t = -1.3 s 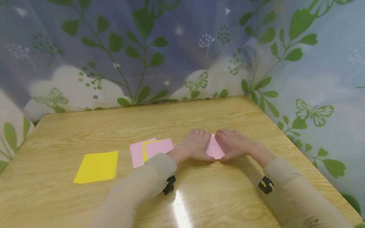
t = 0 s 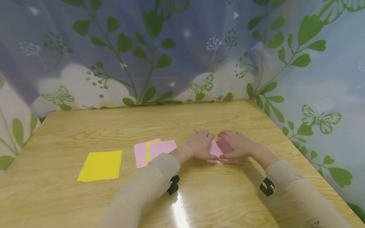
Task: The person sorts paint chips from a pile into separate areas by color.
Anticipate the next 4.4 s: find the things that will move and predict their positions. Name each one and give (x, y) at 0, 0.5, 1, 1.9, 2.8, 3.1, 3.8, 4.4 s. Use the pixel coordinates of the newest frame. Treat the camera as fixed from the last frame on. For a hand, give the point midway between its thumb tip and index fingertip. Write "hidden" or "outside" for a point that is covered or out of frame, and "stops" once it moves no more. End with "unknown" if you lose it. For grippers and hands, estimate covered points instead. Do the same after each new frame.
pink paint chip: (163, 150) (163, 150) (163, 150) (157, 155) stops
left hand: (214, 146) (191, 138) (167, 142) (158, 155) stops
right hand: (217, 145) (210, 141) (197, 138) (173, 147) (169, 152) stops

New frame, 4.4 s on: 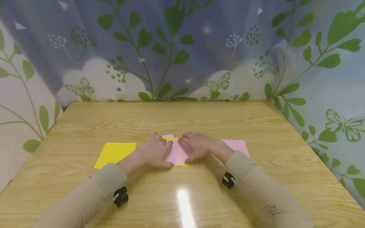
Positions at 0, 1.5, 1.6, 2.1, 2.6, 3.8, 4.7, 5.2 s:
pink paint chip: (177, 152) (177, 151) (178, 151) (179, 150) (178, 150) (183, 147) (203, 145) (220, 145)
left hand: (172, 153) (174, 152) (173, 152) (174, 150) (174, 150) (180, 146) (201, 144) (214, 145)
right hand: (182, 149) (181, 148) (183, 147) (185, 146) (184, 146) (188, 144) (206, 145) (221, 144)

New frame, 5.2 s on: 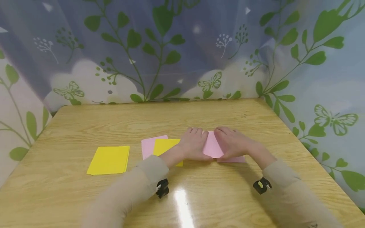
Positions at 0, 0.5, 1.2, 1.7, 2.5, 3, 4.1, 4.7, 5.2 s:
pink paint chip: (213, 144) (223, 146) (227, 150) (228, 151) (225, 147) stops
left hand: (208, 144) (217, 146) (221, 148) (221, 148) (205, 137) (183, 136) (163, 150) stops
right hand: (214, 143) (225, 145) (231, 147) (231, 148) (221, 137) (202, 135) (174, 149) (172, 148) (170, 147)

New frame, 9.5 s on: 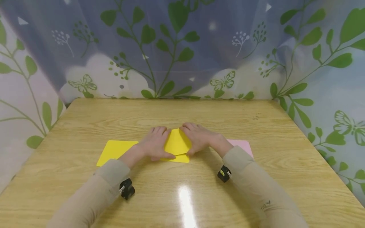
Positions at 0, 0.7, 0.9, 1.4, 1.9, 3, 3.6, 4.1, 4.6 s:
yellow paint chip: (177, 142) (177, 140) (174, 141) (153, 144) (130, 145) (117, 156) (115, 156) (116, 158) (117, 154)
left hand: (174, 141) (171, 140) (168, 141) (148, 145) (128, 146) (119, 152) (110, 152) (117, 152) (120, 150)
right hand: (183, 139) (182, 138) (180, 139) (164, 142) (148, 144) (134, 152) (137, 152) (135, 153) (134, 153)

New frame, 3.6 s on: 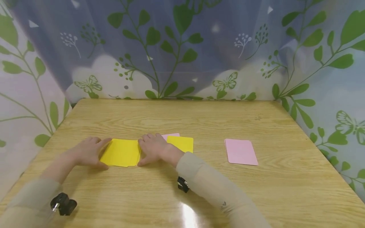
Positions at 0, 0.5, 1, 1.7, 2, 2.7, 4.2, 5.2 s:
yellow paint chip: (122, 153) (123, 154) (125, 151) (129, 152) (129, 148) stops
left hand: (115, 151) (121, 151) (124, 148) (127, 148) (132, 144) (156, 142) (176, 146) (178, 148)
right hand: (141, 151) (139, 151) (138, 152) (140, 151) (146, 146) (179, 137) (187, 147) (188, 147)

